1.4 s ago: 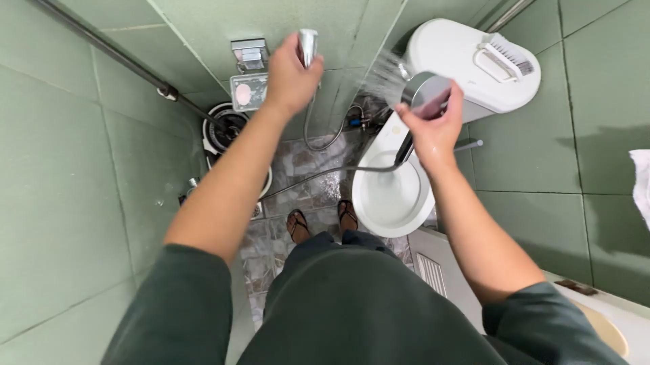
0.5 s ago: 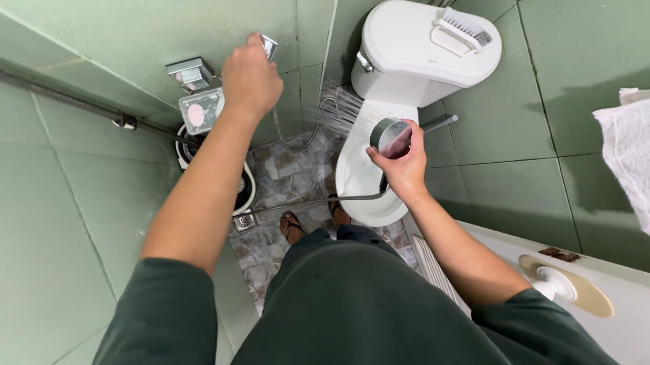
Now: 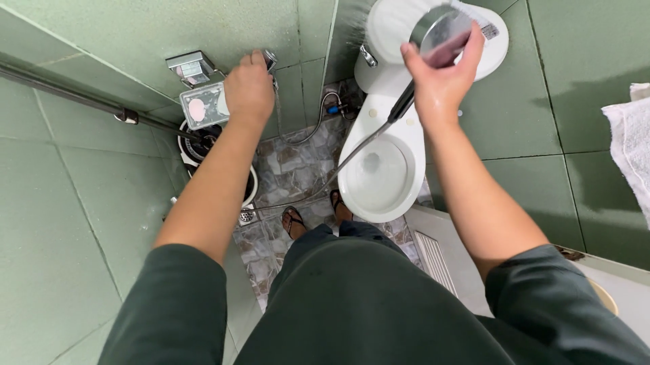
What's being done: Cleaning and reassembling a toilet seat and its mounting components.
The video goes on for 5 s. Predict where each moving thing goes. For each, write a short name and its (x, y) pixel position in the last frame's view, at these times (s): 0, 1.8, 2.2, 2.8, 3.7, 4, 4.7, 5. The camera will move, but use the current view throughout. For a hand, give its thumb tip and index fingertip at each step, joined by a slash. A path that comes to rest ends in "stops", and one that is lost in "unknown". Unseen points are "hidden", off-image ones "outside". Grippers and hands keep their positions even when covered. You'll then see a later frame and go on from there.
chrome handheld shower head with hose: (443, 36) hidden hidden (507, 136) (428, 176) (396, 218) (437, 284) (436, 269)
left hand: (270, 79)/(257, 59) (279, 208)/(275, 206) (296, 198)/(291, 197) (296, 204)/(290, 201) (270, 211)/(266, 208) (262, 229)/(260, 224) (375, 282)/(390, 264) (407, 279)/(414, 264)

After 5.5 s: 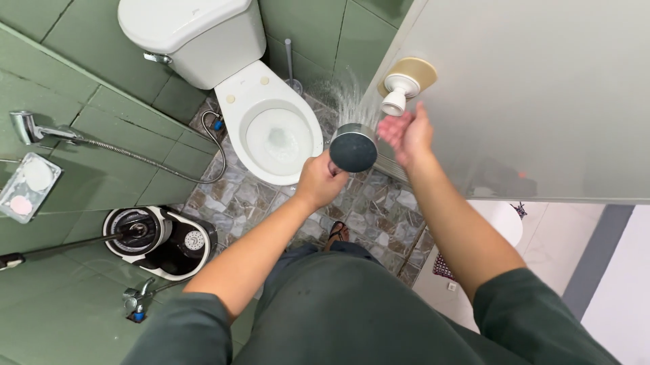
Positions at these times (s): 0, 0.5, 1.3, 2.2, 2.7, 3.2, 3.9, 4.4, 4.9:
chrome handheld shower head with hose: (353, 149) (378, 156) (292, 137) (451, 159) (421, 201) (312, 185) (390, 223) (489, 226) (402, 183)
white bathroom door with knob: (528, 101) (528, 101) (472, 139) (505, 315) (505, 322) (445, 175) (434, 141) stops
left hand: (346, 170)/(342, 161) (369, 175)/(362, 168) (282, 161)/(276, 162) (416, 181)/(408, 178) (380, 209)/(372, 207) (290, 198)/(287, 195) (366, 227)/(368, 216) (459, 236)/(457, 225) (392, 202)/(387, 196)
right hand: (417, 107)/(395, 114) (399, 122)/(388, 118) (383, 161)/(396, 170) (389, 303)/(399, 300) (395, 308)/(401, 302) (368, 218)/(381, 197) (414, 197)/(407, 187) (499, 200)/(486, 190) (494, 179)/(487, 171)

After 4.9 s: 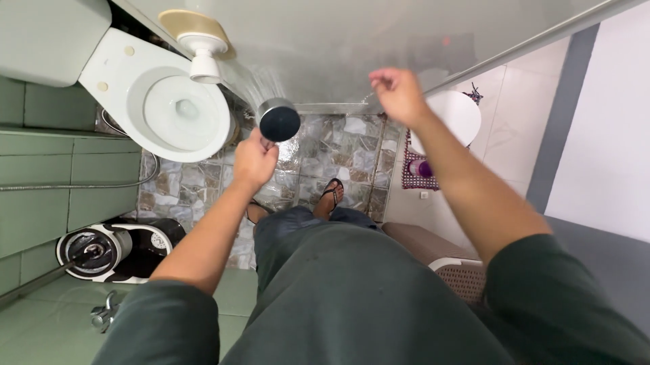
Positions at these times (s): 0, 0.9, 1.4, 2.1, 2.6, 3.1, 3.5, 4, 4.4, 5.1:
chrome handheld shower head with hose: (278, 121) (321, 134) (216, 137) (198, 207) (272, 231) (323, 329) (307, 286) (286, 267) (297, 279) (284, 315)
left hand: (275, 145)/(268, 140) (317, 165)/(312, 162) (247, 184)/(235, 166) (284, 252)/(282, 254) (373, 235)/(372, 234) (338, 311)/(332, 305) (362, 294)/(366, 295) (377, 288)/(382, 289) (377, 287)/(383, 286) (382, 275)/(382, 272)
right hand: (376, 78)/(369, 72) (333, 127)/(338, 115) (220, 158)/(209, 115) (218, 196)/(180, 213) (278, 211)/(268, 246) (340, 306)/(309, 360) (309, 265)/(302, 317) (285, 248)/(287, 292) (294, 258)/(299, 300) (285, 293)/(276, 335)

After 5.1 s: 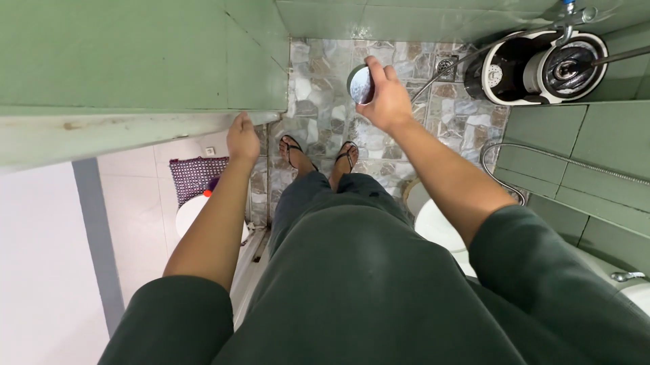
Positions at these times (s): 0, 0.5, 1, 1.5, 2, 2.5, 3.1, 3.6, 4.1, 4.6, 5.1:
chrome handheld shower head with hose: (362, 85) (396, 109) (330, 67) (535, 89) (501, 151) (484, 94) (478, 49) (435, 48) (329, 79) (331, 57) (412, 61)
left hand: (245, 117)/(245, 113) (275, 107)/(270, 101) (254, 72)/(238, 65) (278, 51)/(260, 41) (311, 57)/(305, 48) (309, 99)/(299, 89) (342, 195)/(331, 192) (338, 255)/(336, 257) (292, 237)/(289, 236) (288, 219)/(286, 215) (295, 180)/(290, 172)
right hand: (361, 111)/(371, 59) (384, 121)/(413, 84) (324, 96)/(337, 41) (496, 83)/(556, 78) (477, 151)/(527, 141) (464, 120)/(492, 78) (460, 70)/(488, 24) (418, 69)/(442, 38) (330, 100)/(323, 57) (324, 80)/(340, 35) (389, 77)/(428, 40)

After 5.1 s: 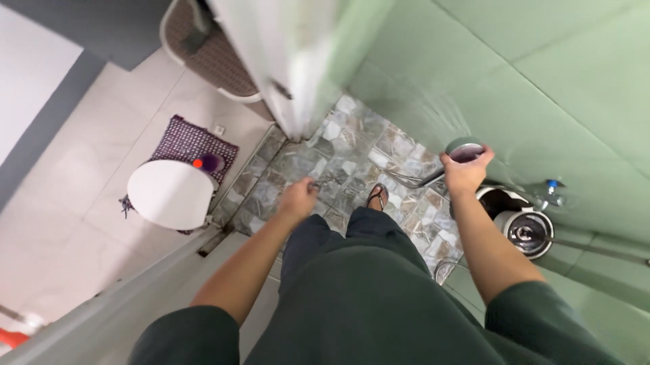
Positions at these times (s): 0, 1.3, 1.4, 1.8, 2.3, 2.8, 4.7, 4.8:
chrome handheld shower head with hose: (465, 152) (535, 214) (532, 213) (499, 210) (514, 213) (626, 235) hidden hidden
left hand: (316, 190)/(314, 181) (512, 207)/(523, 201) (509, 206)/(521, 200) (485, 206)/(491, 201) (498, 206)/(507, 199) (590, 235)/(610, 224) (525, 194)/(524, 171) (466, 208)/(462, 188)
right hand: (443, 153)/(483, 145) (554, 236)/(538, 235) (544, 232)/(533, 232) (547, 202)/(543, 200) (546, 195)/(543, 206) (573, 234)/(570, 226) unknown

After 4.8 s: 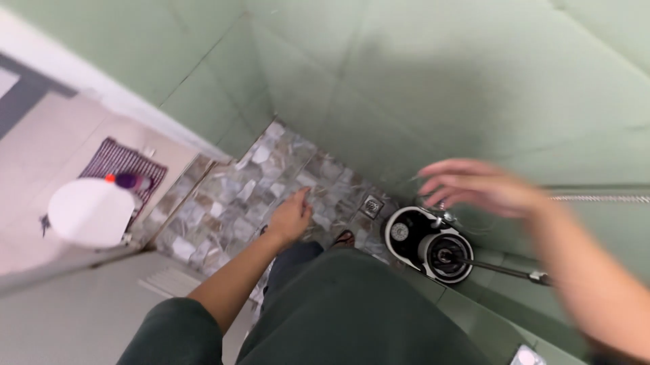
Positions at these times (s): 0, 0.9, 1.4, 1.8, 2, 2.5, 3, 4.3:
white toilet seat with lid: (91, 212) (91, 212) (91, 212) (91, 212) (91, 212) (91, 212) (91, 212) (64, 215)
small white square mounting piece: (149, 152) (149, 152) (149, 152) (149, 152) (149, 152) (149, 152) (151, 153) (169, 164)
left hand: (310, 207)/(308, 188) (159, 261)/(152, 262) (142, 241)/(135, 244) (130, 232)/(134, 237) (138, 235)/(143, 239) (155, 226)/(161, 227) (151, 224)/(157, 221) (109, 225)/(116, 225)
right hand: (454, 174)/(432, 177) (291, 139)/(284, 128) (210, 164)/(211, 163) (166, 176)/(170, 176) (168, 177)/(172, 177) (172, 159)/(172, 155) (171, 158)/(164, 154) (181, 167)/(178, 159)

